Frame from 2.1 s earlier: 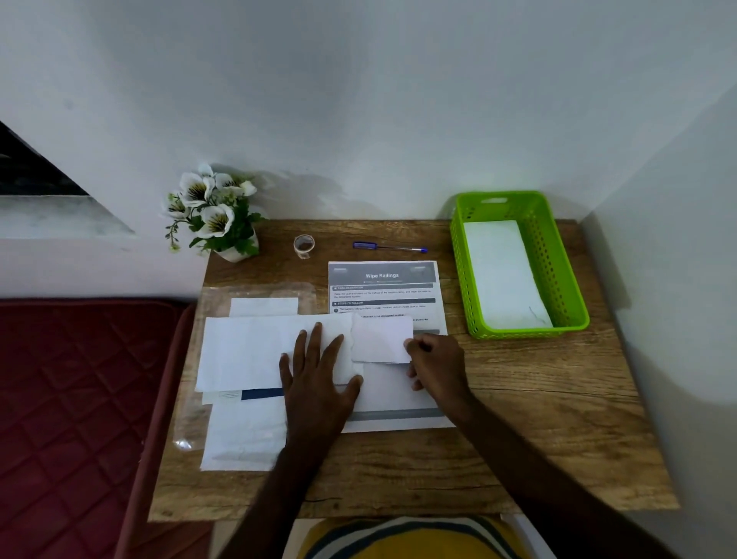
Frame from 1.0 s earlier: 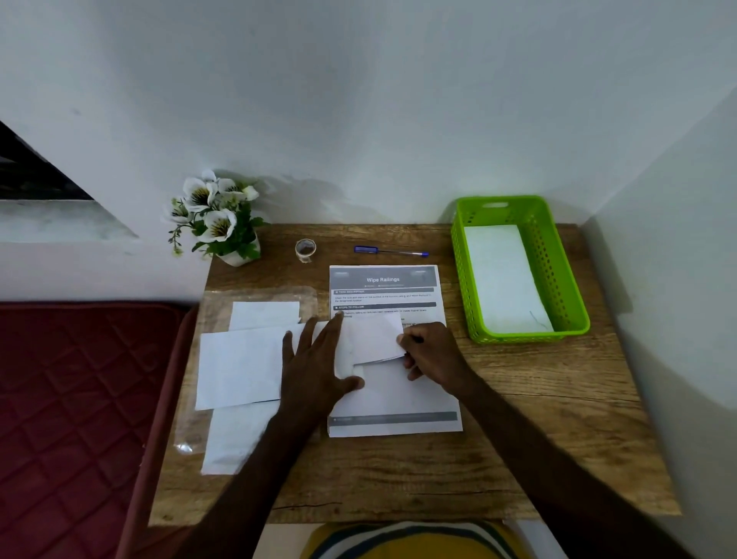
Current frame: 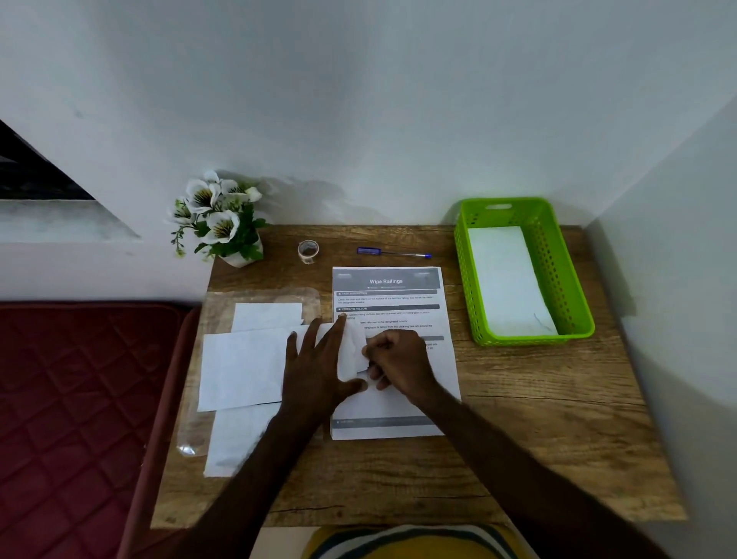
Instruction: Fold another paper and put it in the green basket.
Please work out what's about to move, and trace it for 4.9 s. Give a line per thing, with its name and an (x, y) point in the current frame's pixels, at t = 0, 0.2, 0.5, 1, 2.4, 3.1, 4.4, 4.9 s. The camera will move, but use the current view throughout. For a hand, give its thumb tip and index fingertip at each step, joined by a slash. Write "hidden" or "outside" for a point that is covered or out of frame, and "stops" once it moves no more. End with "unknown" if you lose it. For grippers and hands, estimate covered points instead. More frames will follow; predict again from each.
left hand: (370, 376)/(339, 312) (372, 376)/(339, 313) (371, 375)/(339, 313) (371, 379)/(339, 315) (344, 342)/(347, 329) (347, 329)/(347, 320) (355, 318)/(340, 317) (353, 320)/(351, 324)
right hand: (368, 348)/(369, 348) (360, 350)/(362, 352) (354, 353)/(352, 354) (375, 346)/(370, 344) (359, 392)/(362, 357) (371, 398)/(356, 355) (351, 406)/(356, 361) (365, 355)/(373, 330)

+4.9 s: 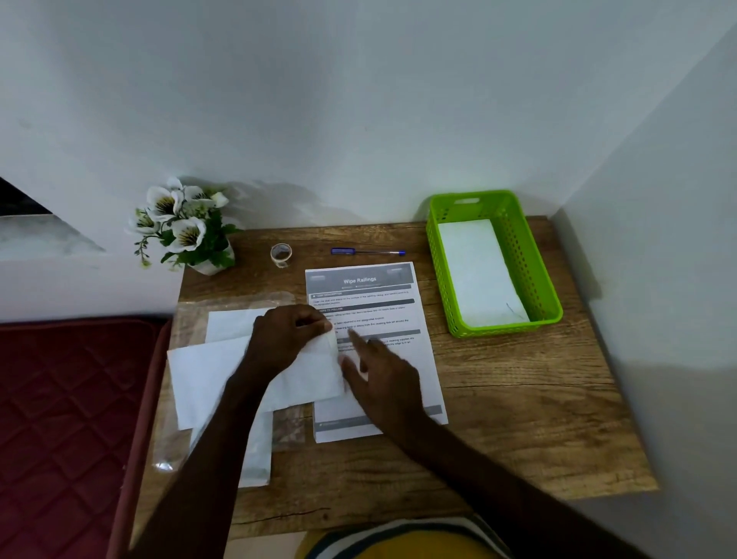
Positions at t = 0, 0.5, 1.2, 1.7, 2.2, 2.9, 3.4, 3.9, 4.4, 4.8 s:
long white envelope: (257, 378) (284, 362) (304, 337) (361, 359) (364, 366) stops
small roll of stamps: (281, 255) (281, 255) (281, 255) (281, 255) (281, 255) (281, 253) (305, 272) (336, 297) (341, 304) (340, 309)
left hand: (329, 321)/(328, 325) (344, 307)/(344, 309) (331, 256)/(334, 263) (324, 285)/(323, 290) (327, 296)/(320, 295) (277, 266)/(276, 260) (309, 282)/(308, 276) (333, 310)/(339, 296) (336, 316)/(343, 304) (333, 321)/(338, 302)
right hand: (342, 355)/(350, 329) (349, 331)/(349, 349) (383, 321)/(379, 322) (386, 280)/(383, 277) (348, 314)/(353, 296) (344, 322)/(351, 297) (347, 315)/(349, 293) (351, 287)/(344, 281) (355, 291)/(350, 291) (364, 290)/(361, 290)

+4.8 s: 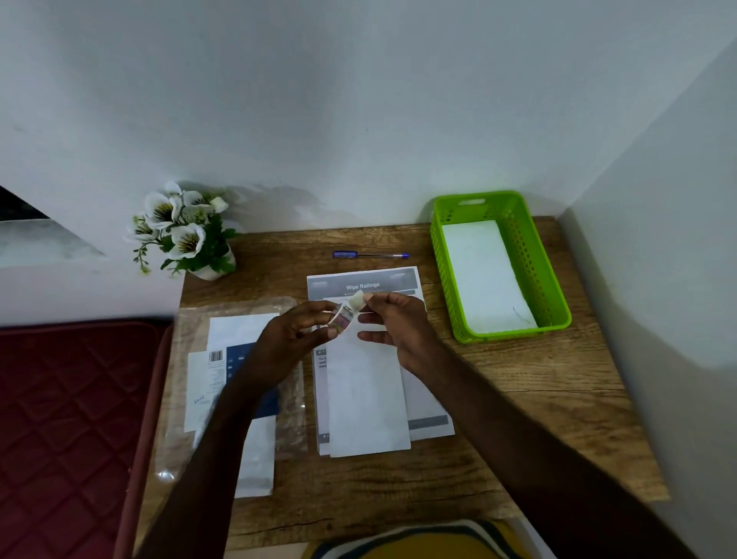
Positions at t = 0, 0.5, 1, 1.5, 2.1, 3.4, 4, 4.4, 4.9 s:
small roll of stamps: (342, 317) (284, 277) stops
small green stamp: (357, 301) (373, 309) (374, 316) (372, 319) (360, 314) (382, 300) stops
left hand: (335, 329)/(340, 309) (280, 292)/(267, 285) (322, 293)/(307, 282) (372, 331)/(360, 317) (349, 313)/(348, 311) (374, 293)/(362, 290) (374, 297)/(360, 293) (377, 299)/(362, 294) (370, 292)/(368, 292)
right hand: (367, 297)/(363, 296) (380, 307)/(377, 311) (379, 317)/(375, 322) (378, 318)/(374, 319) (377, 318)/(379, 323) (383, 305)/(381, 317) (384, 306)/(384, 318) (380, 302)/(383, 318) (387, 311)/(387, 325)

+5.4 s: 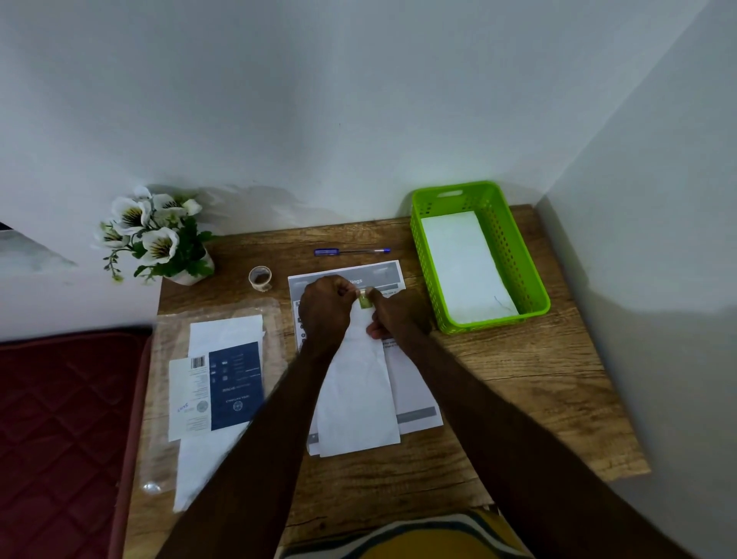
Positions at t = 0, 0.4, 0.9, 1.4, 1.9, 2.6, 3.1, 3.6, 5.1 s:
long white envelope: (354, 370) (354, 370) (354, 370) (353, 370) (351, 370) (354, 369) (355, 370) (354, 369) (474, 232)
left hand: (354, 289)/(351, 290) (353, 288)/(350, 287) (345, 284)/(340, 284) (324, 295)/(306, 290) (321, 292)/(315, 299) (321, 296)/(314, 298) (321, 294)/(314, 299) (317, 293)/(314, 296) (291, 285)/(309, 289)
right hand: (365, 285)/(372, 318) (363, 301)/(371, 321) (377, 312)/(373, 321) (375, 311)/(372, 323) (378, 305)/(374, 321) (366, 284)/(375, 321) (374, 291)/(374, 321) (371, 315)/(377, 317) (502, 271)/(506, 246)

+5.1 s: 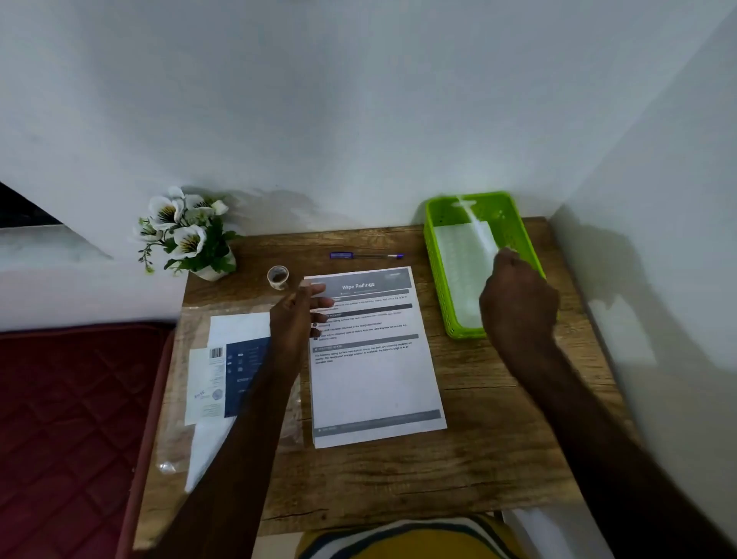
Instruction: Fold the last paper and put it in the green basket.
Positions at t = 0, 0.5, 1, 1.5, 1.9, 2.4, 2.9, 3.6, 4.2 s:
long white envelope: (484, 240) (480, 275) stops
printed sheet with grey bands: (368, 353) (368, 353) (368, 353) (348, 339) (340, 346) (348, 353) (351, 349) stops
left hand: (306, 283)/(323, 288) (314, 299)/(321, 302) (377, 380)/(370, 351) (371, 372)/(366, 344) (368, 372)/(365, 348) (349, 338)/(341, 310) (346, 333)/(335, 306) (352, 350)/(354, 327) (368, 388)/(371, 371)
right hand: (509, 278)/(514, 254) (414, 322)/(412, 309) (372, 299)/(369, 269) (368, 294)/(360, 260) (365, 289)/(367, 288) (368, 339)/(367, 315) (363, 328)/(367, 305) (365, 324)/(373, 287) (366, 331)/(368, 296)

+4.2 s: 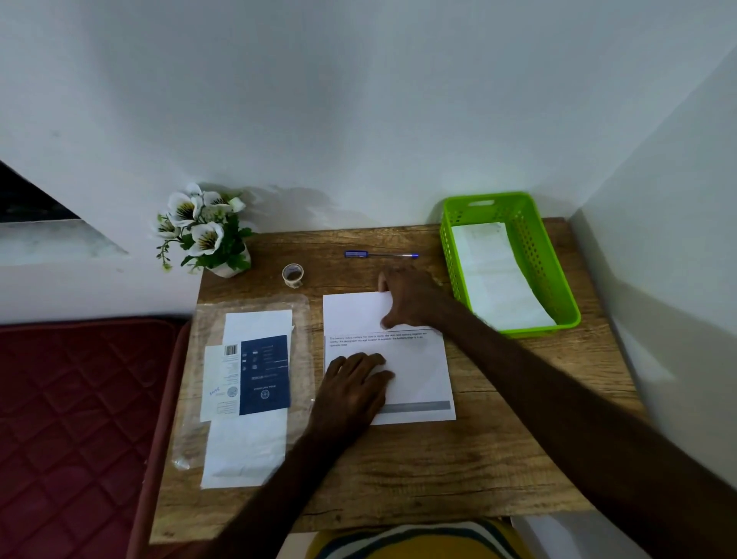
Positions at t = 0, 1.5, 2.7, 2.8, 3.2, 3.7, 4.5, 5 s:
printed sheet with grey bands: (386, 354) (386, 339) (385, 340) (383, 335) (379, 326) (382, 331) stops
left hand: (383, 389)/(386, 372) (365, 344)/(351, 313) (367, 344)/(352, 311) (368, 346)/(353, 312) (369, 346)/(359, 316) (365, 347)/(356, 319) (363, 343)/(348, 315) (250, 337)/(250, 314)
right hand: (382, 331)/(383, 296) (371, 334)/(373, 308) (384, 339)/(382, 299) (385, 324)/(377, 298) (396, 347)/(388, 324) (379, 351)/(376, 327) (392, 340)/(418, 310) (311, 455)/(315, 445)

